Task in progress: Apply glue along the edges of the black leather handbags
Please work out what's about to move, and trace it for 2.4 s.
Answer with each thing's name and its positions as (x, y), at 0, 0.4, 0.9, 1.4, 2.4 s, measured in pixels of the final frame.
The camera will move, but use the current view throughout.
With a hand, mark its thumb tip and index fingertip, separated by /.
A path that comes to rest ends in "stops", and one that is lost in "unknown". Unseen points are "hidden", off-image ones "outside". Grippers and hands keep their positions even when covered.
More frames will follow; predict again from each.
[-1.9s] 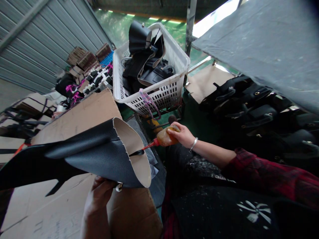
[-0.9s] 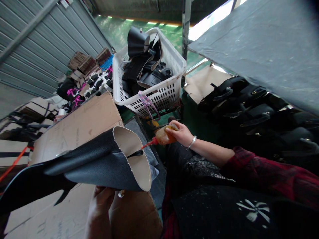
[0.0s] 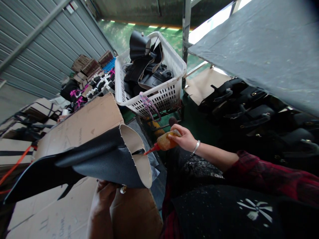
black leather handbag: (102, 158) (103, 157) (103, 157) (104, 157) (108, 172)
left hand: (118, 183)/(113, 185) (119, 184)/(112, 186) (118, 184)/(114, 183) (120, 184)/(113, 185) (120, 195)/(117, 202)

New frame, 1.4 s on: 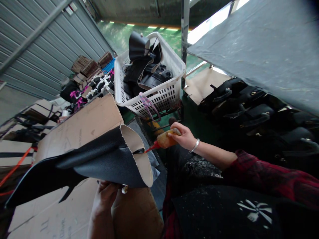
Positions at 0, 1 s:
black leather handbag: (103, 158) (107, 173)
left hand: (119, 185)/(113, 186) (120, 195)/(117, 203)

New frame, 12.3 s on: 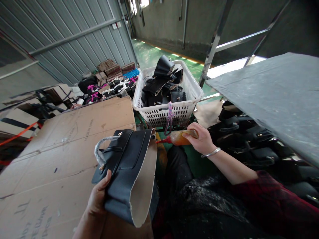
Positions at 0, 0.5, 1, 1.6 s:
glue bottle with red nozzle: (180, 138) (183, 144) (181, 142) (182, 156)
right hand: (184, 133)/(189, 135) (186, 138)/(190, 139) (182, 136)/(187, 138) (183, 149)/(188, 150)

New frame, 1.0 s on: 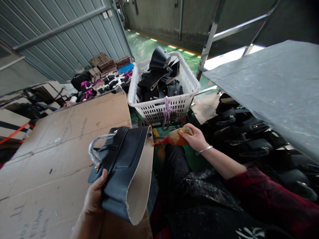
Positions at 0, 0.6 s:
glue bottle with red nozzle: (177, 137) (178, 151)
right hand: (178, 132)/(183, 133) (180, 145)/(184, 145)

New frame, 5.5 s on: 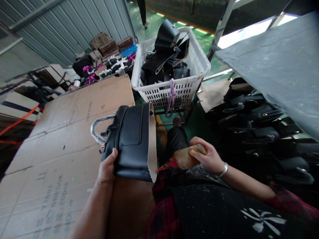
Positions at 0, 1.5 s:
glue bottle with red nozzle: (186, 158) (183, 150)
left hand: (117, 148)/(120, 147) (113, 146)/(116, 142)
right hand: (189, 149)/(193, 149) (187, 141)/(184, 143)

